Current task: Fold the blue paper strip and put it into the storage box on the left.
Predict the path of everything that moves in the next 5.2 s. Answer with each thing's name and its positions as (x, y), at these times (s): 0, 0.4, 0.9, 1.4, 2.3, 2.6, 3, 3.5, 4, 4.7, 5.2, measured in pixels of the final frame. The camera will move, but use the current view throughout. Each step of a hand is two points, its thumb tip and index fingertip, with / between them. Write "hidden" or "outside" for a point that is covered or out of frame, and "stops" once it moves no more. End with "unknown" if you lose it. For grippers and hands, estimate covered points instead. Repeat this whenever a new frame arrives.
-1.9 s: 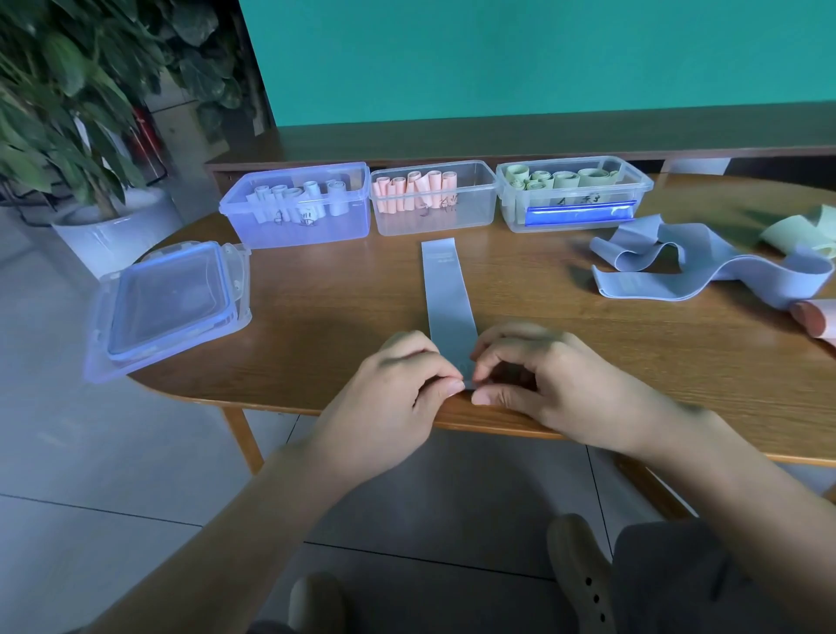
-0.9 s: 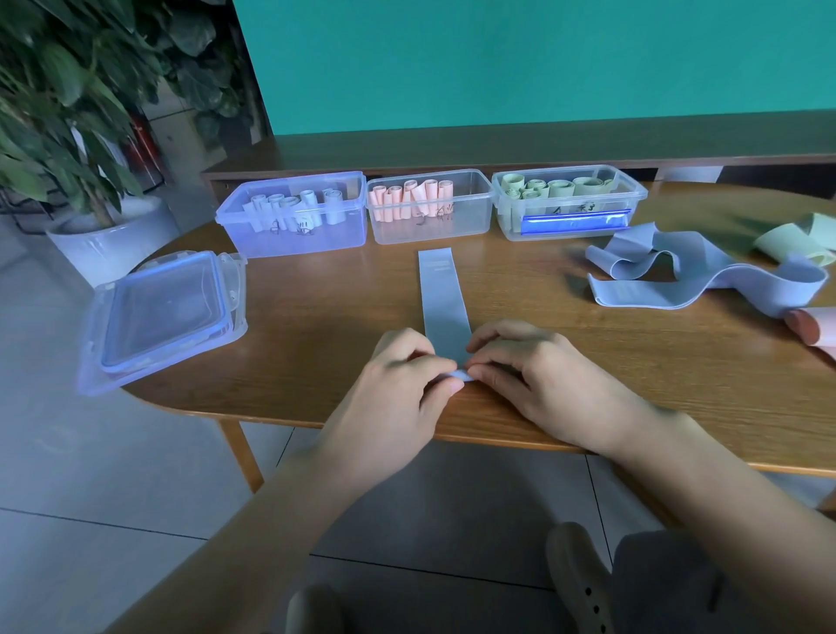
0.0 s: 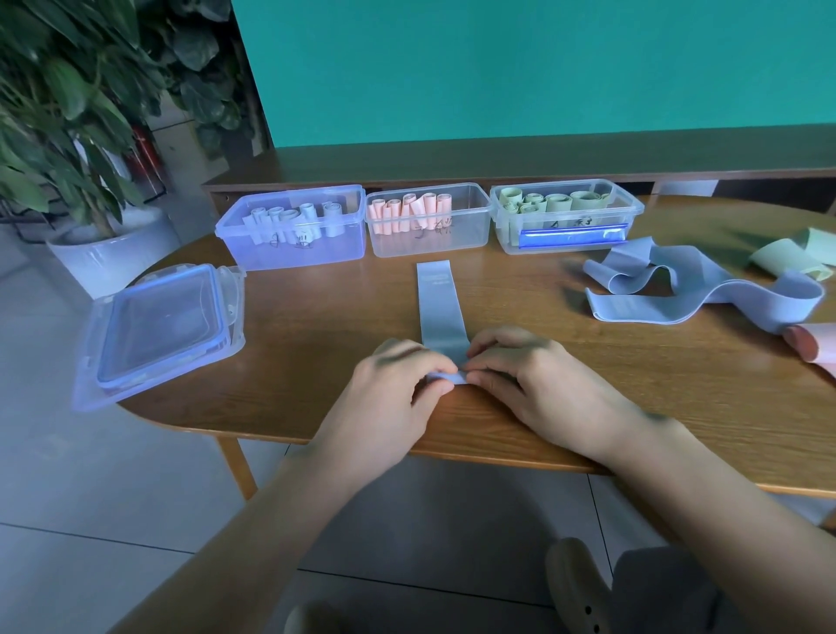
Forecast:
blue paper strip: (443, 325) (441, 321) (437, 321) (437, 334) (434, 331) (435, 328) (434, 323) (433, 318) (434, 312) (434, 304) (434, 298)
left hand: (446, 378)/(450, 371) (444, 369)/(444, 360) (440, 370)/(441, 365) (434, 387)/(442, 375) (440, 380)/(437, 365) (432, 371)/(434, 348) (434, 357)/(437, 346) (433, 352)/(434, 341) (427, 338)/(430, 323) (427, 328)/(433, 304) (425, 311)/(432, 294)
right hand: (471, 373)/(466, 375) (464, 370)/(464, 364) (467, 366)/(466, 364) (466, 395)/(458, 371) (462, 371)/(461, 368) (462, 374)/(459, 364) (461, 357)/(453, 348) (461, 351)/(449, 339) (458, 334)/(446, 328) (459, 327)/(445, 310) (455, 311)/(441, 298)

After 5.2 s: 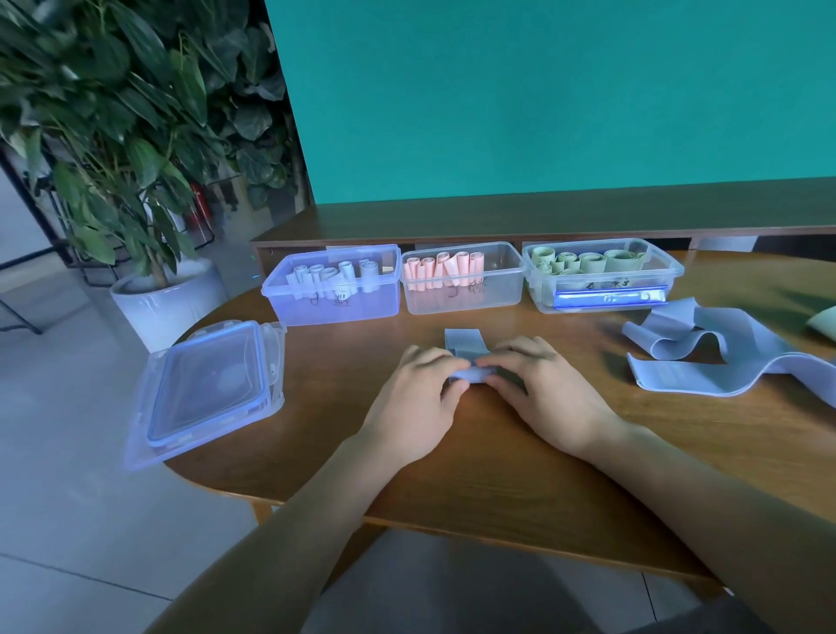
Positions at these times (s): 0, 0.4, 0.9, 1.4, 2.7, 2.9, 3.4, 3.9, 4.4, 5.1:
blue paper strip: (469, 362) (468, 358) (467, 351) (469, 346) (464, 322) (462, 319) (446, 302) (363, 261) (383, 246) (388, 270)
left hand: (461, 376)/(467, 358) (461, 373)/(469, 353) (465, 361)/(464, 333) (463, 354)/(461, 328) (462, 331)/(458, 307) (465, 327)/(465, 313) (447, 309)/(444, 289) (367, 267)/(359, 256) (355, 268)/(340, 258) (356, 270)/(344, 264)
right hand: (491, 376)/(476, 362) (490, 366)/(474, 353) (488, 356)/(475, 340) (482, 353)/(470, 333) (470, 330)/(462, 308) (473, 323)/(464, 311) (451, 303)/(450, 293) (372, 259)/(371, 254) (383, 241)/(388, 236) (381, 261)/(392, 257)

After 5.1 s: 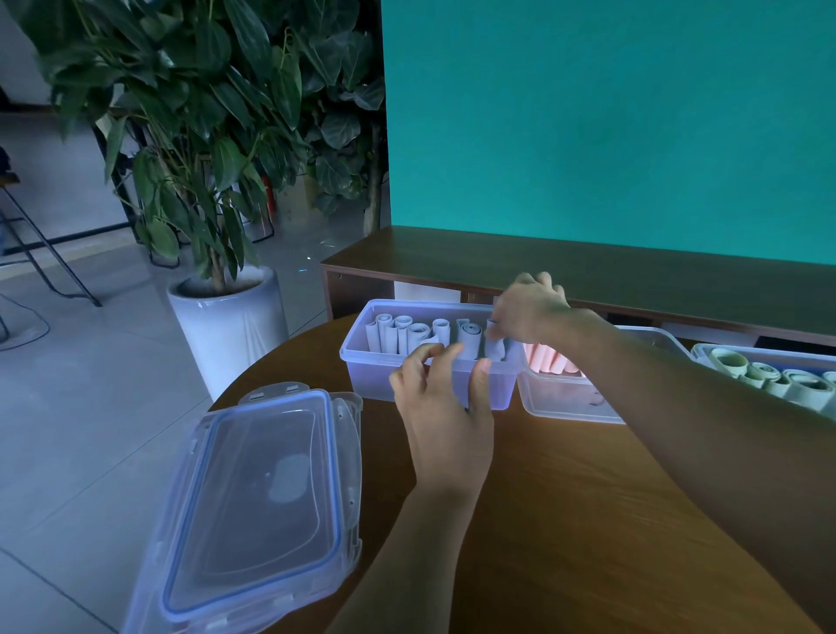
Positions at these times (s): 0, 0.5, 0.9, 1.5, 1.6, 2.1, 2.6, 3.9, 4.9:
left hand: (478, 358)/(456, 341) (483, 360)/(454, 339) (487, 361)/(458, 339) (538, 403)/(514, 381) (605, 442)/(583, 413) outside outside (758, 475)/(794, 452) (638, 617)/(649, 573)
right hand: (487, 328)/(499, 322) (481, 334)/(508, 322) (479, 326)/(503, 327) (600, 340)/(613, 372) (663, 403)/(682, 444) outside outside (797, 475)/(783, 454) outside/(703, 622)

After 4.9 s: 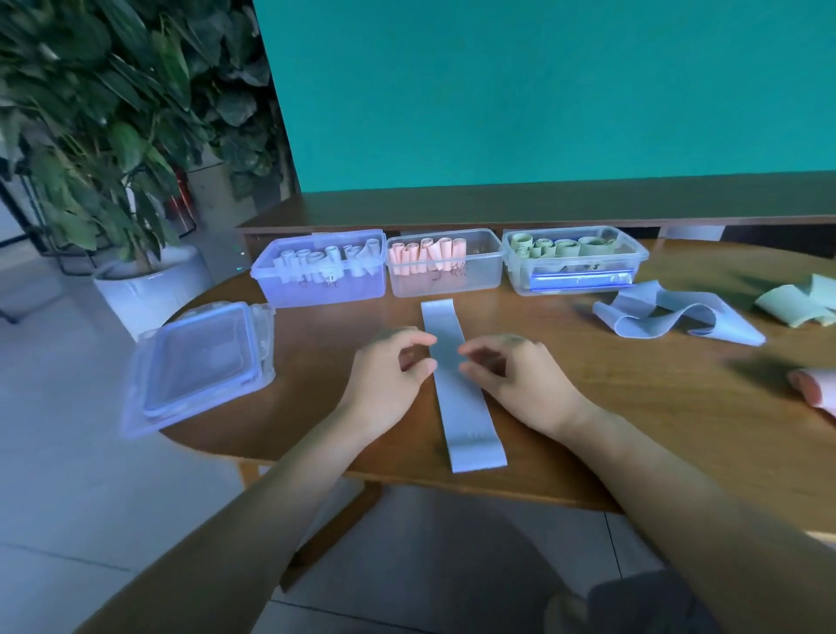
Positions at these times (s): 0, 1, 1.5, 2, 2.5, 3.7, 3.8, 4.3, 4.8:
blue paper strip: (458, 382) (456, 385) (455, 383) (456, 379) (457, 379) (452, 370) (451, 370) (451, 365) (451, 360)
left hand: (429, 362)/(435, 340) (462, 446)/(452, 450) (473, 461)/(471, 459) (466, 440)/(465, 447) (469, 448)/(467, 445) (453, 418)/(456, 419) (455, 421)/(458, 416) (456, 407)/(458, 407) (453, 401)/(456, 394)
right hand: (465, 367)/(459, 354) (483, 445)/(493, 449) (485, 454)/(480, 456) (482, 449)/(486, 448) (479, 435)/(501, 433) (480, 428)/(472, 422) (479, 424)/(471, 422) (474, 414)/(469, 411) (476, 400)/(462, 395)

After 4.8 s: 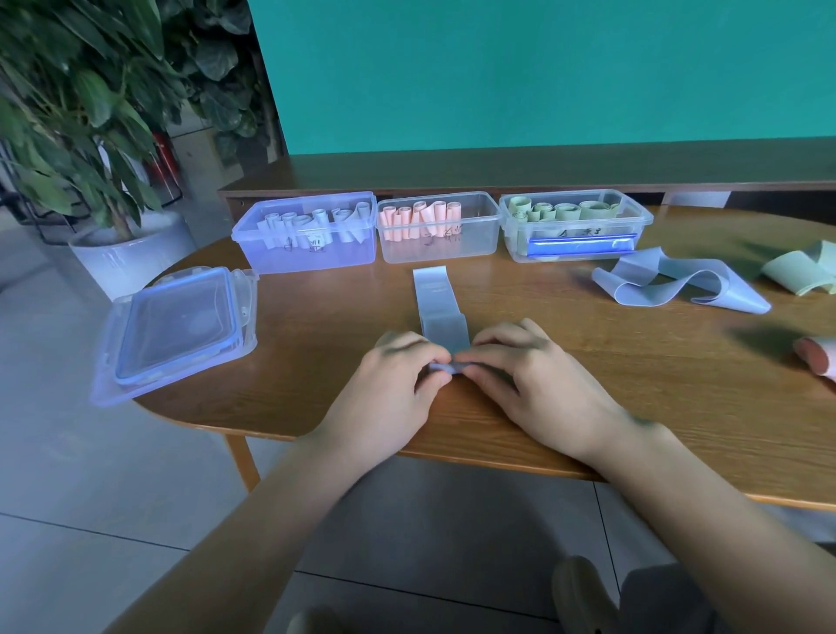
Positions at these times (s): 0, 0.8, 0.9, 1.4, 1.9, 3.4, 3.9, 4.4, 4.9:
blue paper strip: (443, 324) (439, 316) (440, 315) (438, 307) (439, 302) (435, 286) (435, 279) (433, 272) (430, 267)
left hand: (445, 368)/(448, 360) (434, 350)/(442, 340) (432, 346)/(441, 339) (431, 333)/(439, 323) (433, 321)/(436, 306) (431, 298)/(432, 275) (428, 290)/(429, 265) (427, 282)/(428, 257) (425, 272)/(424, 248)
right hand: (468, 366)/(454, 362) (465, 357)/(452, 342) (464, 353)/(451, 339) (464, 342)/(450, 323) (463, 331)/(447, 311) (456, 304)/(442, 279) (452, 295)/(438, 274) (452, 289)/(435, 263) (443, 278)/(430, 258)

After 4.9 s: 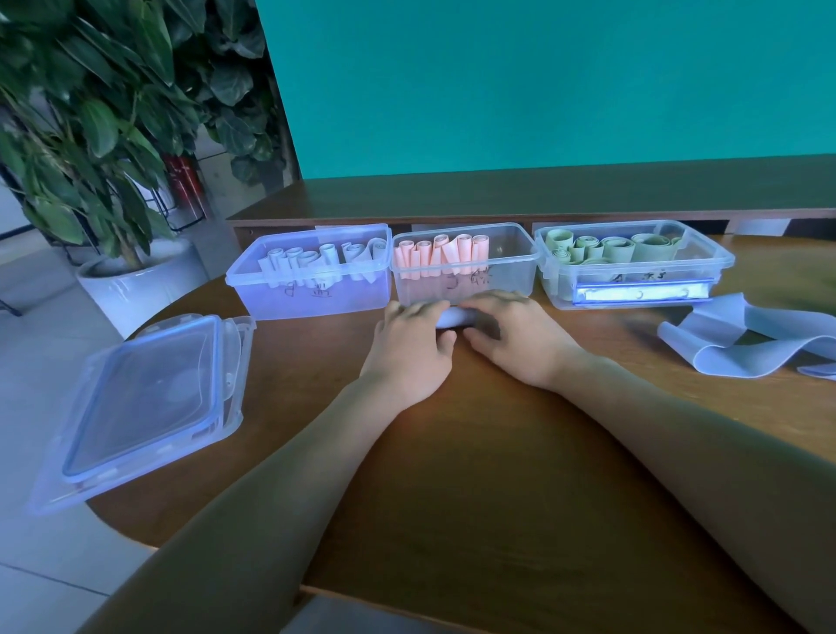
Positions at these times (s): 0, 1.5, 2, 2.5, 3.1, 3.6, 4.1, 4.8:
blue paper strip: (455, 318) (230, 210) (247, 236) (252, 260) (251, 261) (255, 260) (246, 250) hidden
left hand: (449, 325)/(447, 294) (263, 231)/(268, 223) (229, 252)/(238, 247) (230, 256)/(242, 267) (230, 255)/(242, 264) (228, 257)/(242, 265) (223, 232)/(239, 242) (662, 337)/(671, 331)
right hand: (470, 332)/(454, 306) (281, 221)/(267, 195) (269, 234)/(279, 223) (270, 267)/(280, 266) (266, 272)/(277, 269) (275, 267)/(280, 259) (325, 244)/(325, 232) (797, 366)/(813, 391)

